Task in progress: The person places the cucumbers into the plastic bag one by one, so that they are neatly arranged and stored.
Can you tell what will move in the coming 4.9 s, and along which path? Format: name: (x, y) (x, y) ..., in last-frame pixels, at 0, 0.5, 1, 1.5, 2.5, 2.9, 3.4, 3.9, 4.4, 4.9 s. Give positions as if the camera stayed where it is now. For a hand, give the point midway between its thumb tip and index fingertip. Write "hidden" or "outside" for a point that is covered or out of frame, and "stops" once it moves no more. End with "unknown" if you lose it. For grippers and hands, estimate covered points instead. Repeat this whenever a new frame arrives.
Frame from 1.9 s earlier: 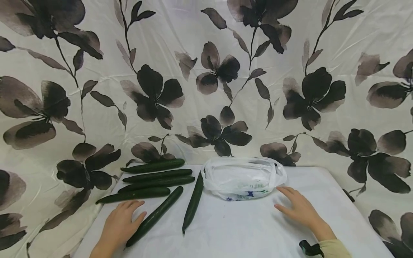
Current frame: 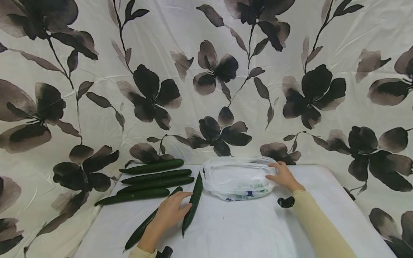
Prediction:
dark green cucumber: (194, 203) (194, 203) (194, 203) (194, 203) (194, 203) (194, 203) (194, 201) (190, 201) (183, 196) (178, 193)
left hand: (187, 197) (188, 197) (188, 198) (188, 198) (187, 199) (190, 196) (194, 192) (190, 191) (180, 188) (179, 185)

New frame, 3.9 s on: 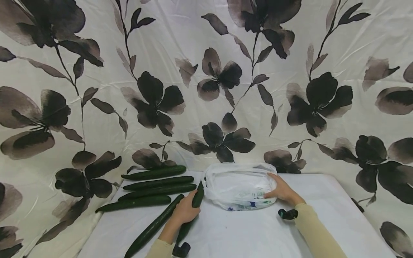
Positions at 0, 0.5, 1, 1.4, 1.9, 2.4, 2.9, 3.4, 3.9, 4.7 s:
dark green cucumber: (192, 209) (185, 203) (180, 200) (183, 197) (192, 188) (205, 177) (214, 174) (225, 173) (237, 171) (233, 174)
left hand: (192, 198) (182, 194) (181, 192) (187, 188) (196, 183) (208, 174) (216, 172) (227, 172) (238, 170) (233, 174)

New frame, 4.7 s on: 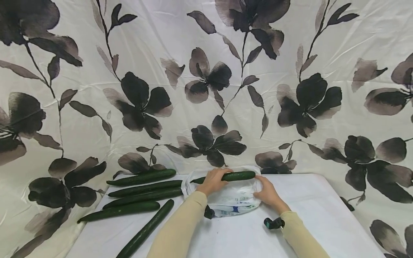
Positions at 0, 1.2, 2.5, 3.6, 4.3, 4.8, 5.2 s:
dark green cucumber: (147, 230) (147, 230) hidden (149, 238) (148, 239) stops
left hand: (225, 176) (224, 183) (197, 185) (152, 223) (153, 227) (152, 228) (148, 228)

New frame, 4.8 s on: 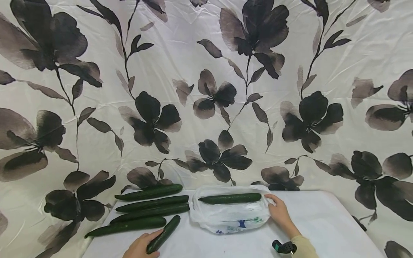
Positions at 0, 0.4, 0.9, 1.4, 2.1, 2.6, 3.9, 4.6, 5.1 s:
dark green cucumber: (154, 244) (153, 246) (151, 243) (154, 237) (169, 220) (185, 207) (216, 198) (229, 196) (231, 198)
left hand: (158, 239) (154, 239) (155, 235) (159, 231) (175, 215) (190, 204) (219, 196) (230, 195) (232, 197)

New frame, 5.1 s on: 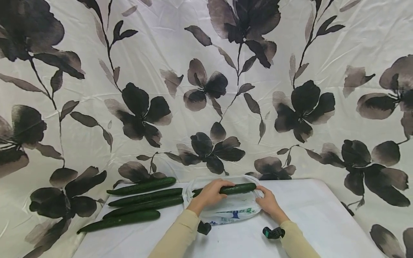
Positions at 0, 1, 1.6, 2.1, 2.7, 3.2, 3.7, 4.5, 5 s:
left hand: (225, 189) (224, 195) (225, 193) (224, 194) (222, 193) (219, 190) (214, 190) (189, 196) (179, 198)

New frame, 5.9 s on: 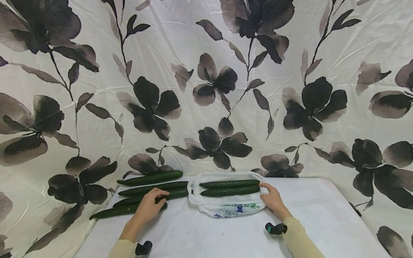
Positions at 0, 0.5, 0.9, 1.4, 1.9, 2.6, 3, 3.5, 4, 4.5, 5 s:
dark green cucumber: (128, 209) (128, 209) (128, 209) (128, 209) (128, 212) (138, 211) (148, 208) (162, 203) (180, 197) (196, 189) (209, 185)
left hand: (163, 195) (150, 198) (142, 203) (134, 207) (135, 210) (145, 208) (153, 205) (167, 201) (184, 195) (199, 187) (211, 184)

